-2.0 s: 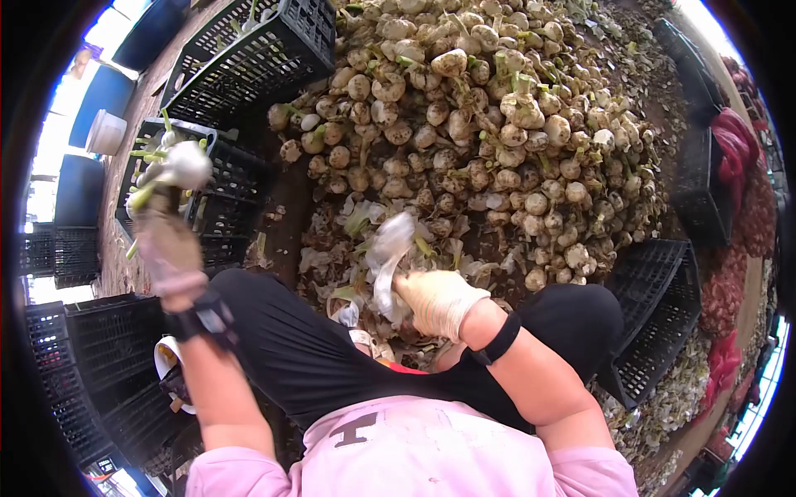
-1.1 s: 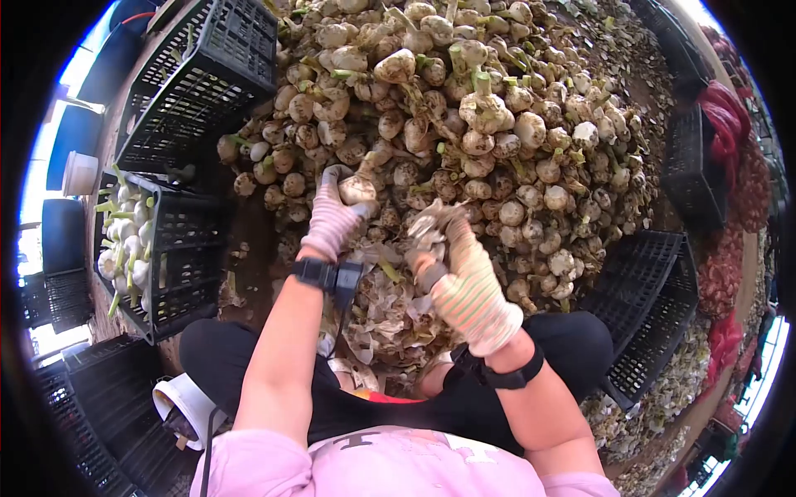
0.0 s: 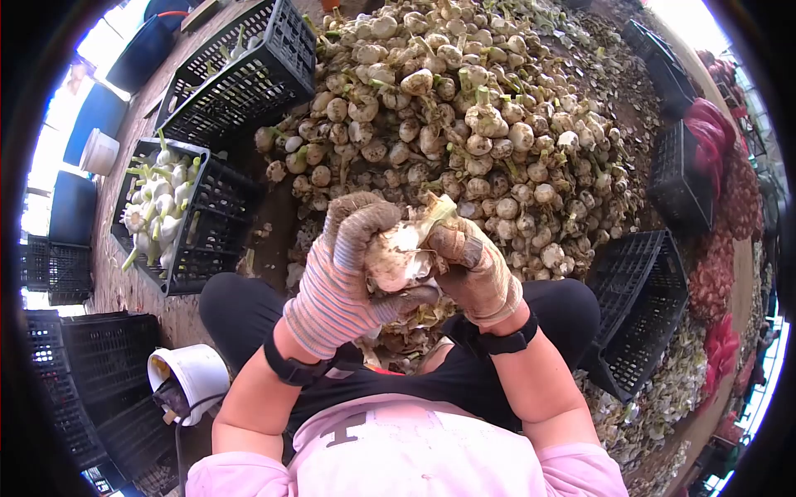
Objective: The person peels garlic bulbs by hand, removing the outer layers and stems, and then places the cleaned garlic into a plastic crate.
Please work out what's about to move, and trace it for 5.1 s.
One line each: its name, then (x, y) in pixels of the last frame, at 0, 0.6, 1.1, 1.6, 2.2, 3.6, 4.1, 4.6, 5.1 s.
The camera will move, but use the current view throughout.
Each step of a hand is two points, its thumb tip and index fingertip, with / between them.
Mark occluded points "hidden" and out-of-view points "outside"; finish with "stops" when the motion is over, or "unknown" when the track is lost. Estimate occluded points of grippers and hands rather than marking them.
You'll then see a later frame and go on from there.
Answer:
garlic bulb with stem: (396, 257) (352, 248) (368, 259) (320, 233) (313, 217) (318, 227) (189, 187) hidden hidden
left hand: (426, 290)/(391, 213) (327, 202)/(381, 215) (353, 238)/(362, 232) (278, 209)/(301, 209) (280, 214)/(295, 214) (292, 233)/(306, 221) (170, 198)/(176, 195) (287, 130)/(296, 125) (371, 211)/(374, 184)
right hand: (429, 247)/(403, 236) (409, 250)/(393, 230) (419, 233)/(398, 221) (397, 256)/(387, 218) (389, 255)/(373, 221) (407, 227)/(377, 241) (393, 298)/(390, 284) (398, 304)/(390, 285) (435, 256)/(420, 221)

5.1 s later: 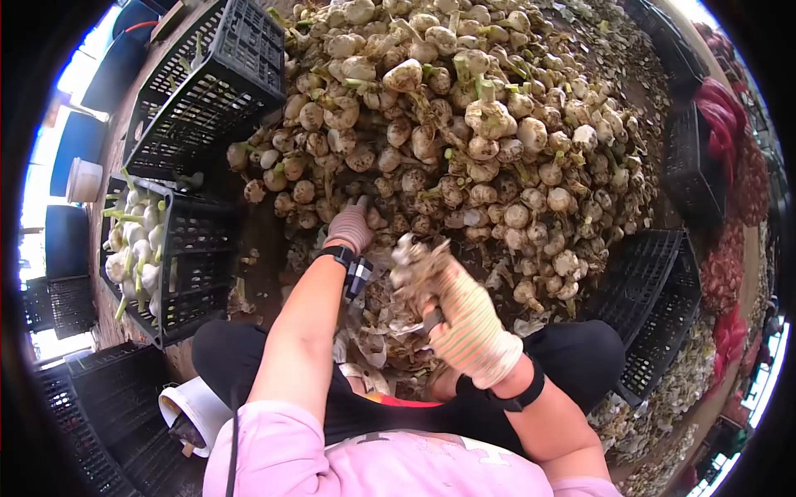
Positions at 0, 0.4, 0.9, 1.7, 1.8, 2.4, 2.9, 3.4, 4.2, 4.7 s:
garlic bulb with stem: hidden hidden (374, 212) (392, 366) (371, 391) (402, 365) (206, 316) (322, 352) (333, 341) hidden
left hand: (364, 226)/(364, 194) (366, 219)/(362, 192) (394, 230)/(367, 193) (431, 414)/(382, 327) (335, 407)/(397, 333) (363, 345)/(412, 313) (171, 310)/(174, 268) (270, 304)/(312, 277) (280, 307)/(305, 284) (184, 185)/(199, 170)
right hand: (437, 306)/(417, 268) (443, 290)/(438, 243) (491, 228)/(467, 220) (454, 368)/(414, 319) (472, 393)/(418, 344) (464, 310)/(437, 287) (495, 347)/(433, 298) (403, 349)/(370, 341) (391, 278)/(382, 257) (392, 374)/(378, 353)

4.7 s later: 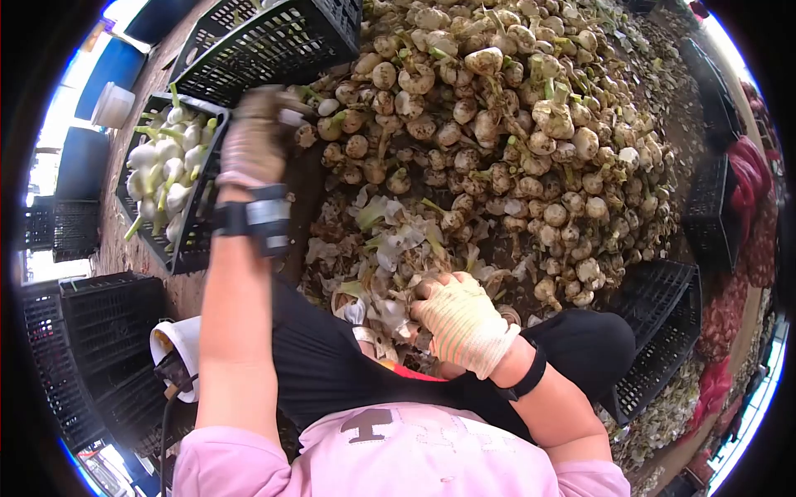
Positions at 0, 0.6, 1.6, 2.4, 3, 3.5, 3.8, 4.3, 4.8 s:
garlic bulb with stem: hidden (433, 205) (439, 329) (410, 309) (457, 340) (358, 232) (407, 259) (139, 176) hidden
left hand: (252, 102)/(268, 93) (431, 196)/(437, 181) (423, 344)/(484, 301) (413, 285)/(445, 242) (414, 331)/(436, 300) (314, 215)/(334, 216) (372, 252)/(382, 244) (163, 178)/(165, 175) (456, 226)/(454, 222)
right hand: (431, 335)/(420, 311) (464, 255)/(477, 235) (488, 334)/(460, 303) (486, 330)/(448, 297) (443, 302)/(426, 287) (441, 318)/(426, 266) (431, 282)/(428, 244) (435, 336)/(417, 317) (437, 344)/(439, 321)

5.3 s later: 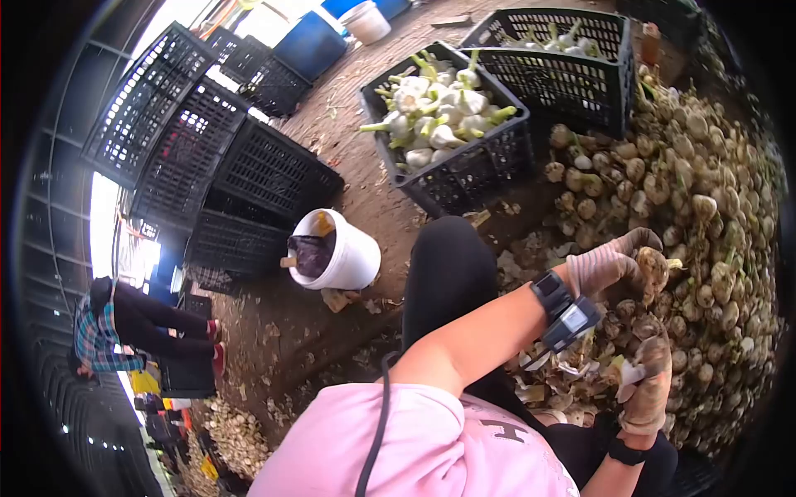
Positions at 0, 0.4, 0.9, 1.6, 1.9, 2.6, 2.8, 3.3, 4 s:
garlic bulb with stem: (648, 271) (607, 355) (622, 342) (628, 348) (614, 329) (623, 341) (621, 345) (611, 345) (626, 333)
left hand: (650, 282)/(661, 255) (607, 390)/(631, 330) (629, 384)/(639, 320) (615, 365)/(654, 347) (625, 278)/(644, 304) (639, 316)/(643, 304) (634, 308)/(648, 305) (635, 352)/(649, 300) (641, 326)/(645, 274)
right hand: (659, 345)/(643, 324) (650, 369)/(619, 336) (643, 361)/(639, 335) (654, 359)/(644, 332) (638, 362)/(647, 327) (650, 354)/(638, 322) (684, 339)/(676, 317) (640, 333)/(642, 315) (643, 344)/(653, 309)

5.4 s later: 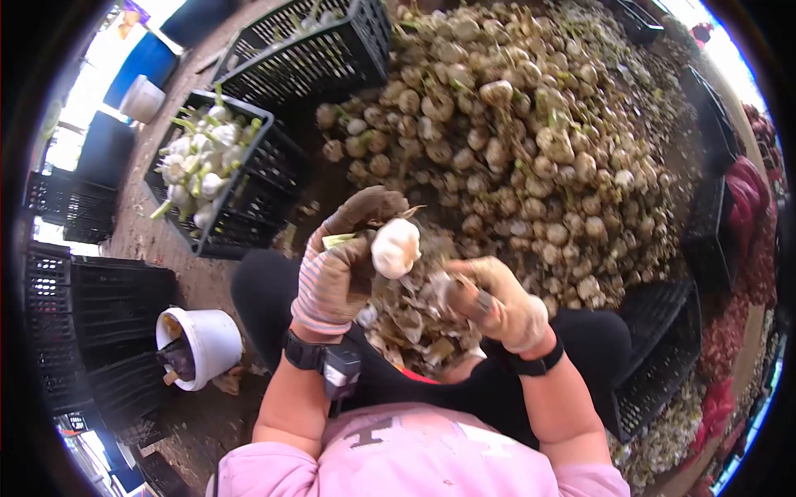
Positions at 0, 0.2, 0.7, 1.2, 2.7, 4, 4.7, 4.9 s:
garlic bulb with stem: (396, 247) (337, 168) hidden hidden hidden hidden hidden hidden
garlic bulb with stem: hidden hidden hidden hidden (475, 318) (471, 302) (455, 296) (466, 304)
left hand: (371, 239)/(376, 192) (322, 168)/(323, 142) (444, 212)/(441, 196) (443, 253)/(445, 248) (480, 355)/(516, 344) (472, 297)/(475, 269) (470, 319)/(468, 261) (475, 325)/(488, 269)
right hand: (451, 272)/(438, 296) (427, 309)/(433, 304) (443, 327)/(434, 304) (454, 330)/(451, 307) (512, 300)/(476, 289) (540, 309)/(501, 270) (482, 304)/(469, 282) (485, 297)/(472, 290)

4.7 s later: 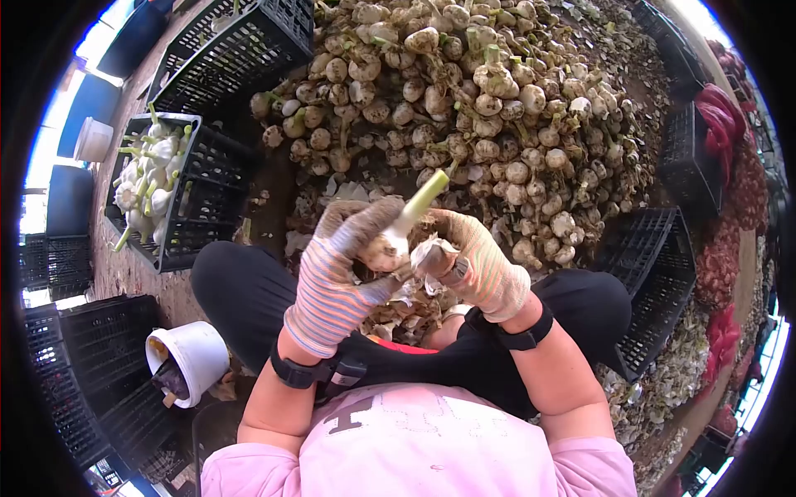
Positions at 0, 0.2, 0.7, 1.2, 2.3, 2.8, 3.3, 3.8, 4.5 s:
garlic bulb with stem: (384, 250) (399, 256) (382, 260) (386, 248) (389, 249) (363, 230) (386, 208) hidden hidden
left hand: (408, 273)/(391, 209) (419, 279)/(414, 213) (407, 289)/(406, 216) (362, 238)/(395, 196) (394, 246)/(398, 222) (324, 201)/(353, 186) (348, 196)/(363, 191) (332, 97)/(335, 89) (433, 182)/(436, 156)
right hand: (415, 253)/(402, 233) (416, 245)/(406, 241) (444, 276)/(415, 249) (430, 240)/(412, 213) (416, 256)/(414, 242) (443, 285)/(411, 299) (412, 220)/(404, 193) (453, 177)/(436, 167) (419, 215)/(424, 202)

